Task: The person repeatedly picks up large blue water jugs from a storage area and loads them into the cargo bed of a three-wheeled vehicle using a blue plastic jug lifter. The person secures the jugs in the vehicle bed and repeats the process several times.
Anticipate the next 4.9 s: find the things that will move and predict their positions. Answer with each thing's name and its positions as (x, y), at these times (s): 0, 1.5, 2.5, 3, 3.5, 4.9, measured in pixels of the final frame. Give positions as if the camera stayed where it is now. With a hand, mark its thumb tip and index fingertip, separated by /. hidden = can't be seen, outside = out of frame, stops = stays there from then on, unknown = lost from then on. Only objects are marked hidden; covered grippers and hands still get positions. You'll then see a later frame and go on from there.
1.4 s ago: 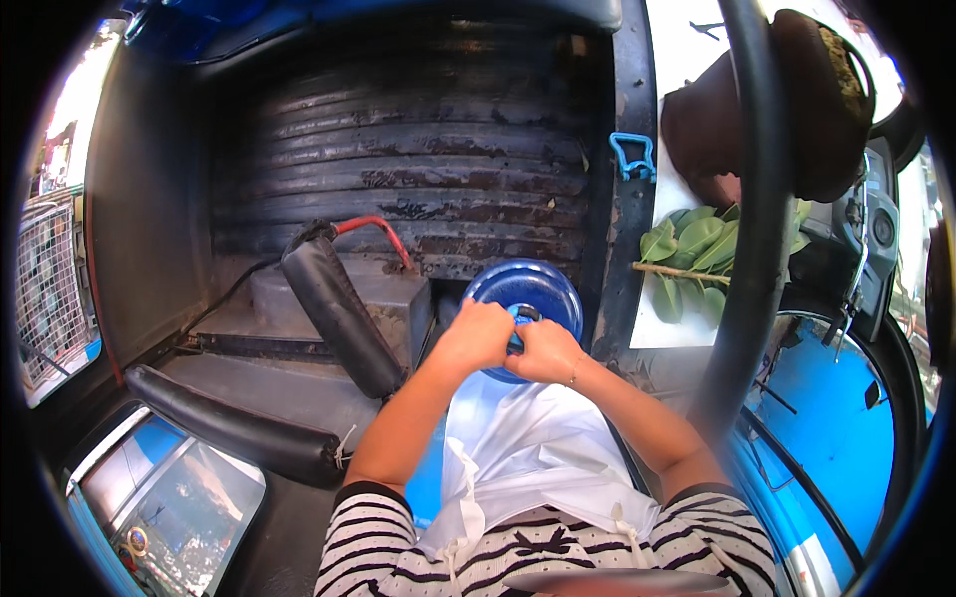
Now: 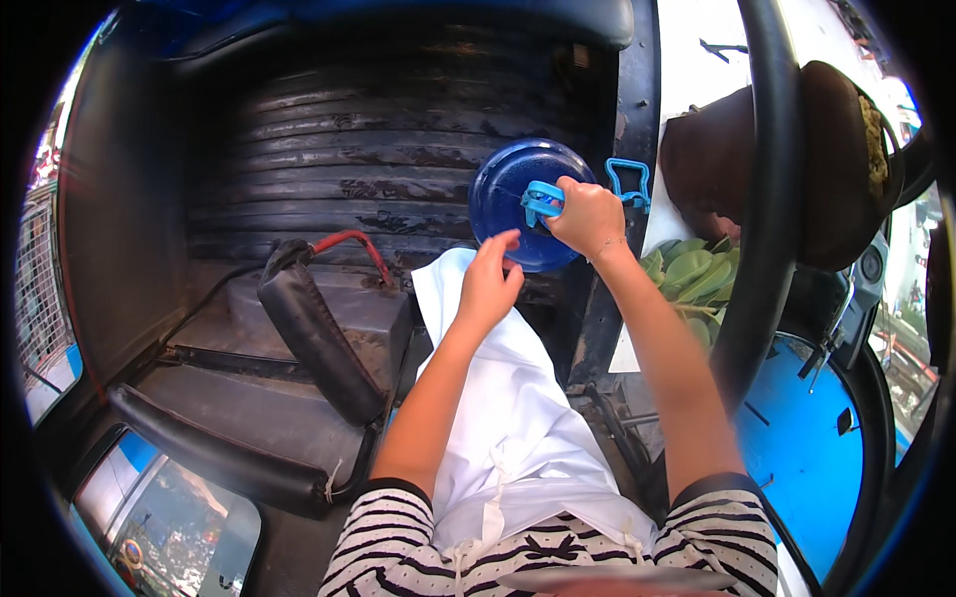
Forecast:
large blue water jug: (532, 204) (577, 97) (574, 112) (574, 112) (574, 112) hidden
blue plastic jug lifter: (544, 201) (624, 63) (569, 420) (537, 481) (590, 492) (724, 475)
left hand: (515, 268)/(513, 236) (503, 295)/(503, 277) (522, 325)/(514, 289) (512, 436)/(520, 430) (581, 478)/(580, 472) (725, 471)/(730, 467)
right hand: (558, 206)/(569, 201) (676, 41)/(666, 32) (589, 431)/(573, 407) (559, 521)/(559, 517) (597, 509)/(597, 508) (720, 483)/(720, 481)

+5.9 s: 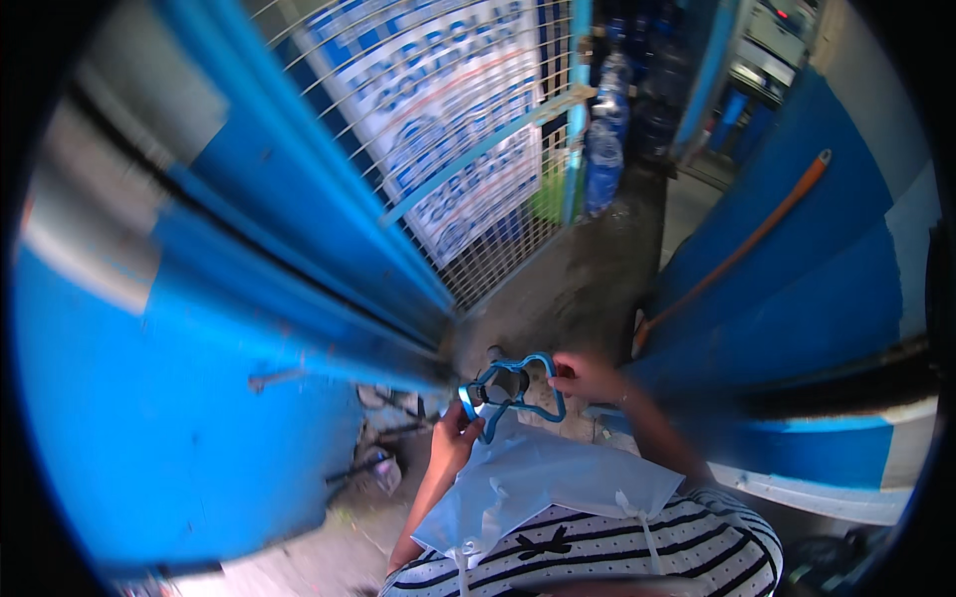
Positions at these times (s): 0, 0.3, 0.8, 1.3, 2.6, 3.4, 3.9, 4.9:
blue plastic jug lifter: (508, 391) (531, 266) (629, 200) (696, 106) (835, 170) (896, 226) (904, 230) (905, 263)
left hand: (480, 421)/(476, 404) (505, 270)/(512, 254) (616, 195)/(622, 192) (694, 104)/(695, 107) (835, 173)/(839, 179) (897, 227)/(896, 230) (905, 233)/(904, 234) (905, 260)/(905, 269)
right hand: (548, 384)/(554, 381) (564, 288)/(564, 289) (647, 207)/(647, 215) (697, 112)/(698, 112) (839, 171)/(838, 175) (897, 234)/(895, 237) (906, 231)/(905, 233) (907, 259)/(905, 265)

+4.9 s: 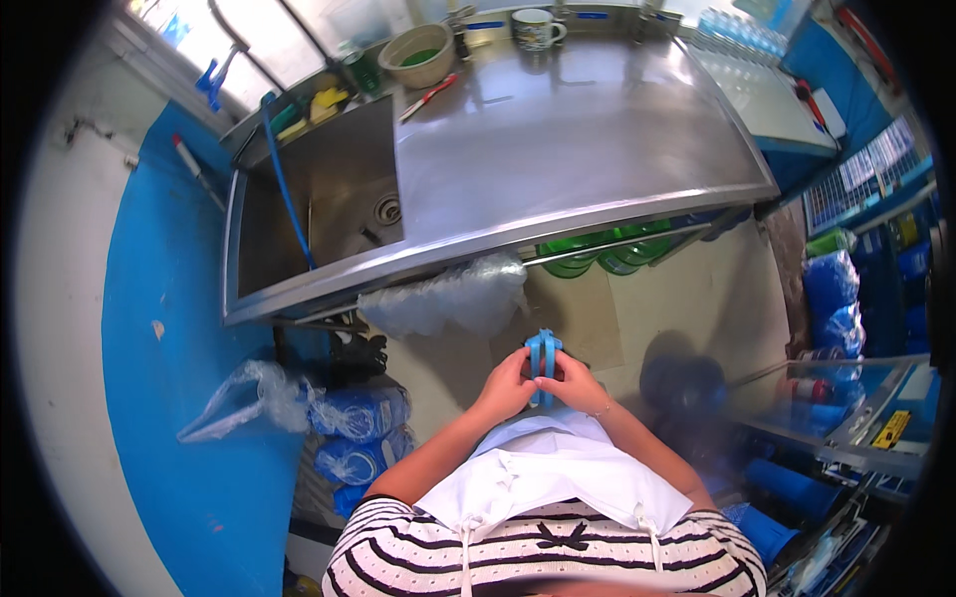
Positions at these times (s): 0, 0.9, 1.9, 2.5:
blue plastic jug lifter: (542, 364) (588, 320) (559, 307) (539, 299)
large dark blue water jug: hidden (547, 229) (487, 194) (500, 210)
left hand: (530, 383)/(533, 351) (569, 326)/(585, 309) (487, 167)/(468, 153) (506, 198)/(491, 188)
right hand: (535, 378)/(534, 362) (579, 314)/(579, 311) (553, 305)/(551, 299) (538, 292)/(536, 292)

